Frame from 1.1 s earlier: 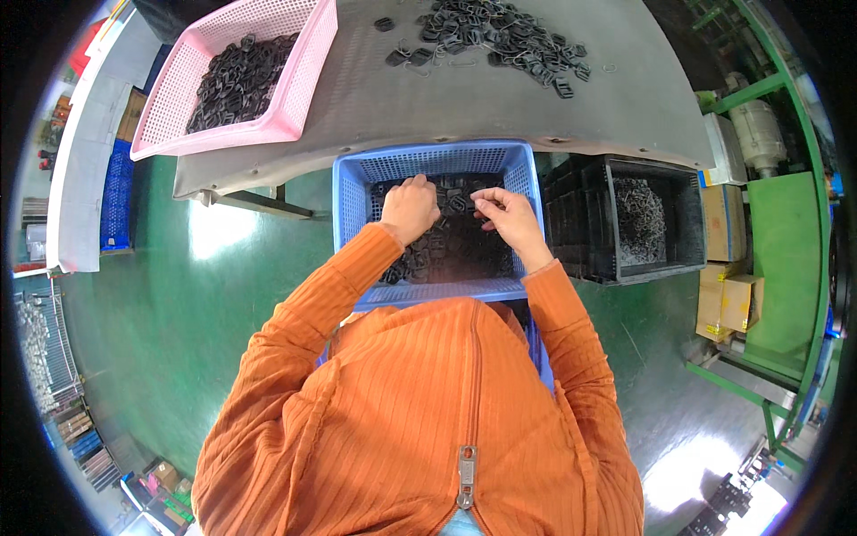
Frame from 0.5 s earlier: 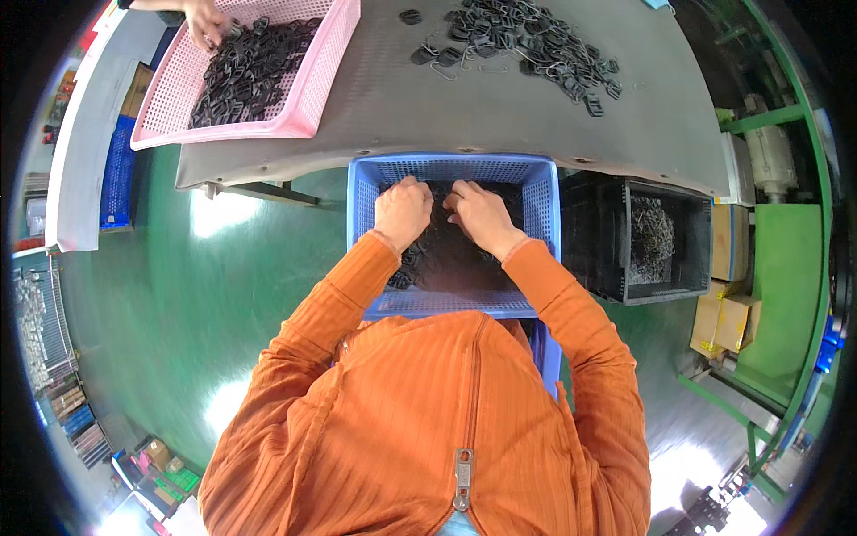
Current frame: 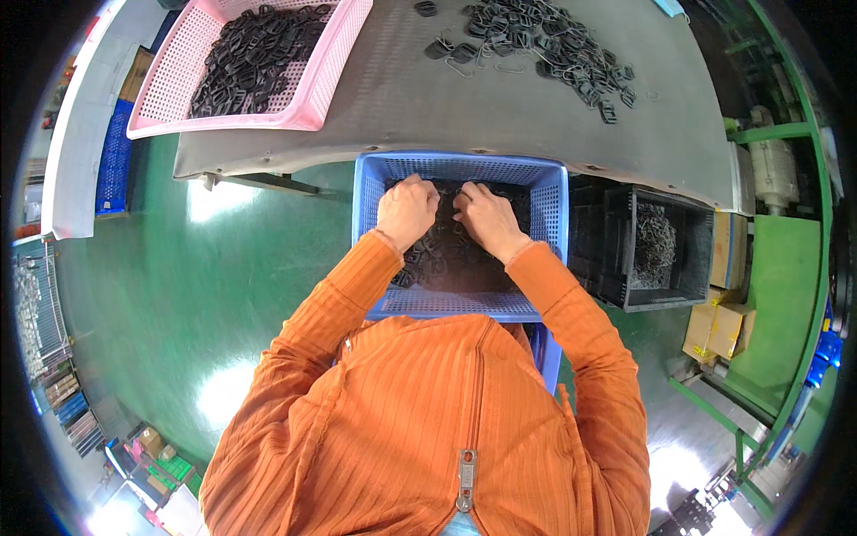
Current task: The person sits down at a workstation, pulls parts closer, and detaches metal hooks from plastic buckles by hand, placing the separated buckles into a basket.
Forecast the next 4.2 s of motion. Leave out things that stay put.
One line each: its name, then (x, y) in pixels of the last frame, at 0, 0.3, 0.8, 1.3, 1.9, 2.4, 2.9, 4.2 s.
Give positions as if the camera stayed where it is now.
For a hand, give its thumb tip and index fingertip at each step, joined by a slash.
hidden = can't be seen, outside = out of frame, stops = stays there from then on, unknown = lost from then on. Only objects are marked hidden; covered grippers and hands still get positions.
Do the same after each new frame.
small metal hook: hidden hidden hidden (477, 201) (668, 237) hidden hidden hidden
left hand: (435, 196)/(431, 196) (434, 193)/(429, 192) (439, 197)/(442, 189) (464, 202)/(465, 196) (474, 40)/(461, 27) (467, 12)/(461, 7) (471, 6)/(473, 8) (444, 41)/(430, 28)
right hand: (461, 215)/(463, 206) (463, 210)/(465, 206) (468, 213)/(470, 206) (483, 205)/(490, 198) (671, 237)/(677, 231) (528, 46)/(528, 24) (491, 21)/(492, 4) (460, 22)/(481, 13)

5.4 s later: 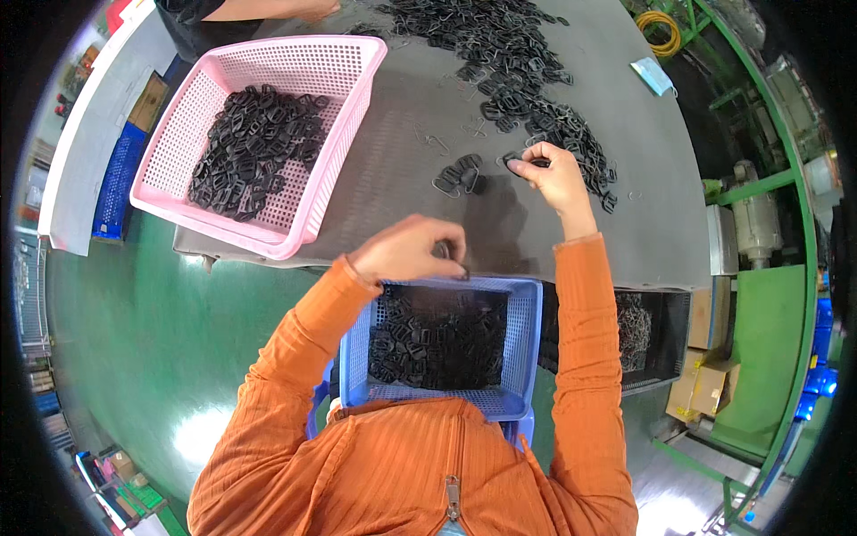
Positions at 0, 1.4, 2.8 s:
bunch of black buckles with metal hooks: (509, 107) (509, 107) (475, 164)
left hand: (459, 269)/(455, 256) (450, 179)/(442, 160) (448, 175)/(434, 158)
right hand: (508, 168)/(520, 166) (488, 212)/(493, 197) (504, 175)/(520, 166)

